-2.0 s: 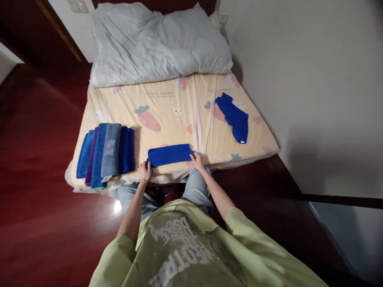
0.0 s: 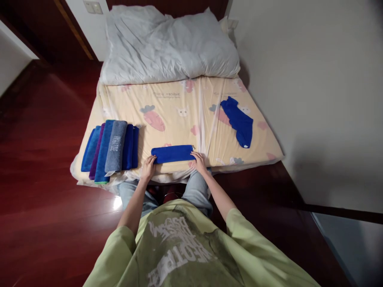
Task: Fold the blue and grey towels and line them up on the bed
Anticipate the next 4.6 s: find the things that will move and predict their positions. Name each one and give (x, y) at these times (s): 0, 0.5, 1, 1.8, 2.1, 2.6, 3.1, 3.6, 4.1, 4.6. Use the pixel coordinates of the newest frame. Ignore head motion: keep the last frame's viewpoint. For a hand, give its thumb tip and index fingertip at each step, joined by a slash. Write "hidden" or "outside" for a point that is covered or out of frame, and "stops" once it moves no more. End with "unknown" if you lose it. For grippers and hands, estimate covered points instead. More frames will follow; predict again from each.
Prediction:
blue towel: (173, 154) (174, 157) (173, 155) (175, 155) (154, 152) (93, 149) (99, 149) (101, 145) stops
blue towel with white tag: (239, 121) (239, 121) (239, 121) (239, 121) (239, 121) (239, 121) (239, 121) (239, 121) (240, 119) (227, 119)
left hand: (153, 165)/(158, 157) (153, 162)/(153, 159) (153, 156)/(151, 154) (155, 160)/(159, 156) (140, 172)/(143, 165) (96, 176)/(95, 166) (99, 175)/(100, 166) (130, 195)/(132, 184) (171, 191)/(179, 190) (182, 170)/(187, 167)
right hand: (196, 161)/(190, 154) (195, 159)/(194, 157) (193, 154)/(193, 154) (192, 158)/(188, 154) (175, 137)/(171, 136) (104, 125)/(101, 127) (110, 129)/(108, 133) (199, 146)/(194, 141) (238, 146)/(236, 142) (222, 143)/(216, 141)

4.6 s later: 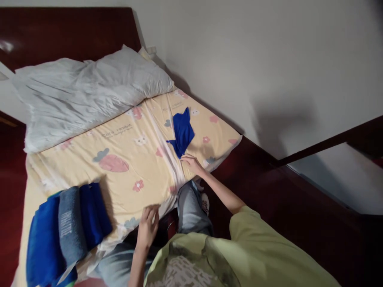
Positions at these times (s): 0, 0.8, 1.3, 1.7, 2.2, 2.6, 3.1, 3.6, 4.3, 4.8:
blue towel with white tag: (183, 132) (165, 173) (153, 202) (127, 211) (132, 185) (139, 204) (151, 198) (152, 198) (162, 192) (153, 169)
left hand: (157, 213)/(162, 206) (140, 232)/(141, 230) (104, 261)/(109, 253) outside/(24, 280) outside outside outside/(1, 275) outside/(7, 241) (22, 262)/(38, 242) (63, 183)/(63, 182)
right hand: (186, 160)/(179, 161) (146, 230)/(137, 233) (160, 186)/(155, 188) (176, 162)/(173, 163) (195, 153)/(199, 152) (204, 167)/(207, 165) (226, 162)/(226, 160) (233, 148)/(230, 146) (237, 151)/(236, 150) (208, 125)/(208, 125)

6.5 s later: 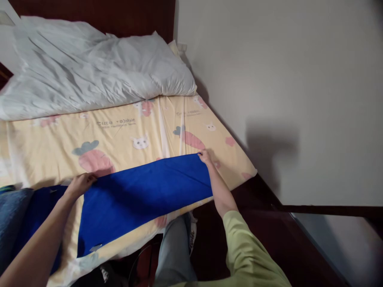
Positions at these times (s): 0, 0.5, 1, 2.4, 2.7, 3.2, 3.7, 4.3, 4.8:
blue towel with white tag: (150, 195) (150, 192) (150, 191) (156, 191) (156, 191) (156, 190) stops
left hand: (95, 179)/(96, 178) (92, 175)/(90, 175) (104, 178)/(99, 171) (101, 256)/(90, 242) (99, 241)/(99, 230) (152, 163)/(155, 160) (156, 162)/(157, 162) (156, 159)/(157, 159) (155, 158)/(157, 157)
right hand: (199, 155)/(197, 153) (197, 150)/(197, 151) (189, 156)/(191, 150) (172, 222)/(172, 210) (164, 220)/(163, 218) (163, 214)/(163, 216) stops

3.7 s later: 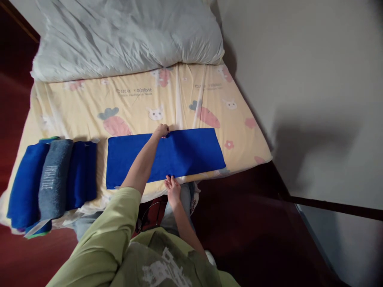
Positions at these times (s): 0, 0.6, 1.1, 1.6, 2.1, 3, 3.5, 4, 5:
blue towel with white tag: (167, 156) (167, 156) (168, 156) (168, 155) (171, 153) (152, 92) (165, 106) (173, 121) (124, 199)
left hand: (168, 133)/(169, 133) (168, 130)/(169, 131) (167, 129)/(169, 129) (167, 129)/(169, 129) (168, 121)/(168, 120) outside outside outside outside/(8, 153)
right hand: (172, 177)/(170, 177) (172, 178)/(170, 178) (173, 178)/(170, 178) (173, 177)/(170, 180) (183, 176)/(181, 181) outside/(280, 29) unknown

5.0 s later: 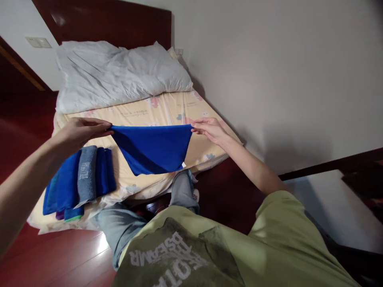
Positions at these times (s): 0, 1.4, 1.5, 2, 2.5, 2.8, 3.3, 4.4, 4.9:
blue towel with white tag: (154, 148) (152, 158) stops
left hand: (110, 126)/(109, 125) (132, 181)/(131, 180) (132, 182)/(131, 180) (131, 184)/(130, 183) (130, 185)/(130, 180) (159, 181)/(161, 178) (173, 172)/(175, 170) (178, 173)/(179, 172) (139, 142)/(139, 139)
right hand: (189, 125)/(193, 123) (175, 170)/(176, 169) (175, 171)/(176, 169) (176, 174)/(176, 173) (182, 153)/(181, 153) (234, 151)/(231, 146) (168, 145)/(167, 144) (166, 139)/(165, 138) (165, 139)/(164, 138)

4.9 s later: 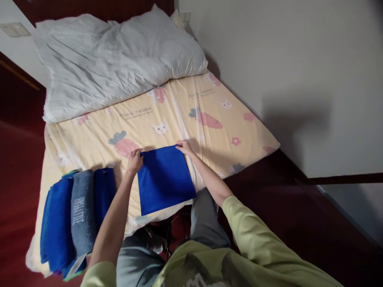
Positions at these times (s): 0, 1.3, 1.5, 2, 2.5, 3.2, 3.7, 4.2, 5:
blue towel with white tag: (165, 179) (161, 170) (160, 169) (159, 170) (158, 172) (159, 175) (162, 185) (163, 187) (162, 183)
left hand: (144, 157)/(144, 151) (149, 156)/(145, 149) (147, 156)/(142, 149) (152, 185)/(147, 175) (154, 201)/(147, 187) (144, 208)/(151, 196) (144, 224)/(151, 209) (143, 225)/(148, 212) (141, 207)/(142, 207)
right hand: (176, 147)/(175, 146) (164, 152)/(164, 144) (165, 149)/(167, 140) (170, 169)/(170, 158) (180, 180)/(177, 168) (191, 187)/(182, 184) (197, 195)/(187, 193) (199, 195)/(192, 191) (191, 181)/(190, 179)

